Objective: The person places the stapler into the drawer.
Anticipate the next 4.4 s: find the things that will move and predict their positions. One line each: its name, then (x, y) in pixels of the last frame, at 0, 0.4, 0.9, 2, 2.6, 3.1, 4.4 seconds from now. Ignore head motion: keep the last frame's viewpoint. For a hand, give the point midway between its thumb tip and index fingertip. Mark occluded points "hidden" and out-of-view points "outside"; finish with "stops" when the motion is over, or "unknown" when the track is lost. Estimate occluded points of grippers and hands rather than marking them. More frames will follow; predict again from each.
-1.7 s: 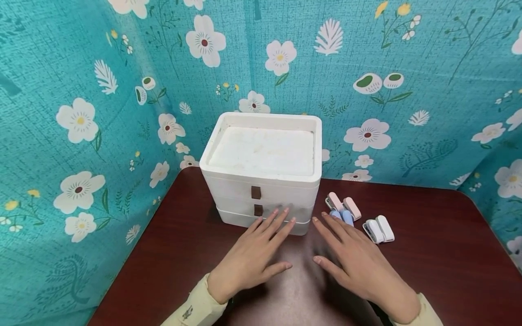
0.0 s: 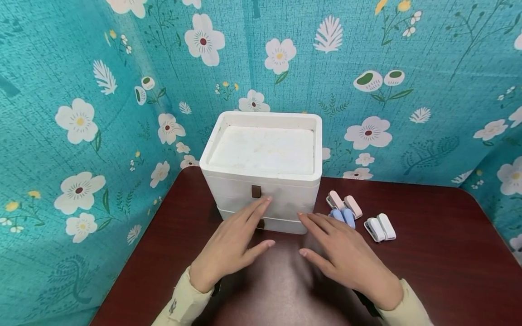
left hand: (277, 220) (272, 217) (268, 214) (255, 207) (244, 201) (235, 196) (213, 184)
right hand: (304, 233) (301, 231) (299, 229) (292, 224) (286, 220) (284, 218) (275, 211)

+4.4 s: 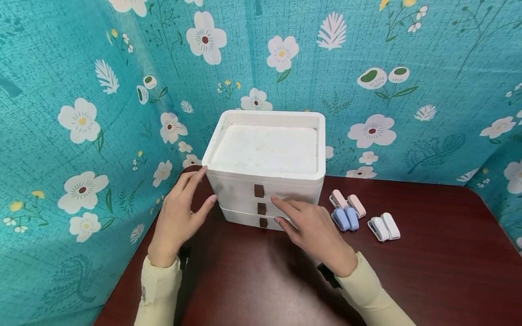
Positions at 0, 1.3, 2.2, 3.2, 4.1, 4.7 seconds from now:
left hand: (216, 183) (210, 162) stops
right hand: (278, 211) (270, 202) (267, 201) (262, 200) (260, 205) (258, 213)

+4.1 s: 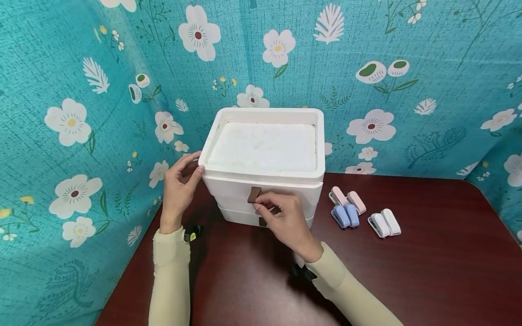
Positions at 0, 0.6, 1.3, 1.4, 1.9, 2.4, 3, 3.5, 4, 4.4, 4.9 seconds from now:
white plastic drawer with brown pull tab: (259, 190) (258, 194) (256, 200) (256, 201) (256, 205) (256, 209) (255, 214) (254, 218) stops
right hand: (258, 205) (256, 214) (255, 224) (254, 226) (253, 234) (252, 243) (250, 254) (246, 268) (247, 271) (253, 270) (276, 249)

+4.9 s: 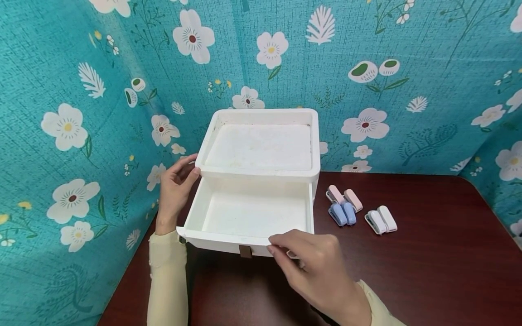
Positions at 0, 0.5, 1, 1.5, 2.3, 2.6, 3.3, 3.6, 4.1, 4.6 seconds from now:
right hand: (272, 246) (293, 226) (319, 203) (339, 188) (345, 190) (343, 190) (342, 194) (340, 198) (342, 200) (341, 205)

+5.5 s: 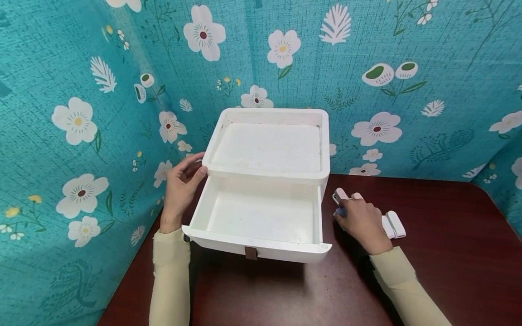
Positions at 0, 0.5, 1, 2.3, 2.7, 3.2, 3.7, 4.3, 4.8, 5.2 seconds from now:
small blue stapler: (342, 213) (341, 216) (340, 213) (345, 199) (347, 194) (350, 185) (347, 172) (330, 159) (297, 162) (272, 174)
right hand: (344, 212) (345, 217) (343, 211) (348, 197) (350, 191) (351, 181) (349, 165) (332, 154) (301, 160) (277, 175)

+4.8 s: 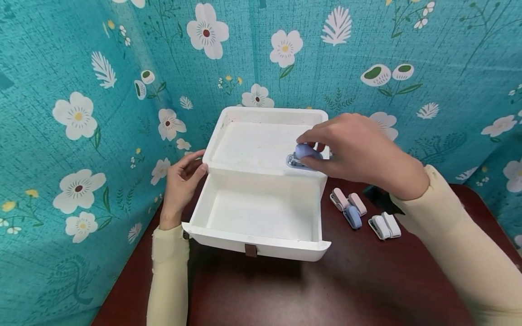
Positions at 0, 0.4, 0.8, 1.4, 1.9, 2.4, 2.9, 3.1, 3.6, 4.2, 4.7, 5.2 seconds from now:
small blue stapler: (303, 157) (279, 168) (254, 180) (227, 193) (227, 197) (229, 202) (230, 207) (231, 207) (230, 207) (231, 202) stops
right hand: (306, 155) (283, 170) (259, 181) (231, 189) (228, 192) (229, 197) (231, 201) (230, 202) (229, 203) (231, 197) (254, 182) (286, 167)

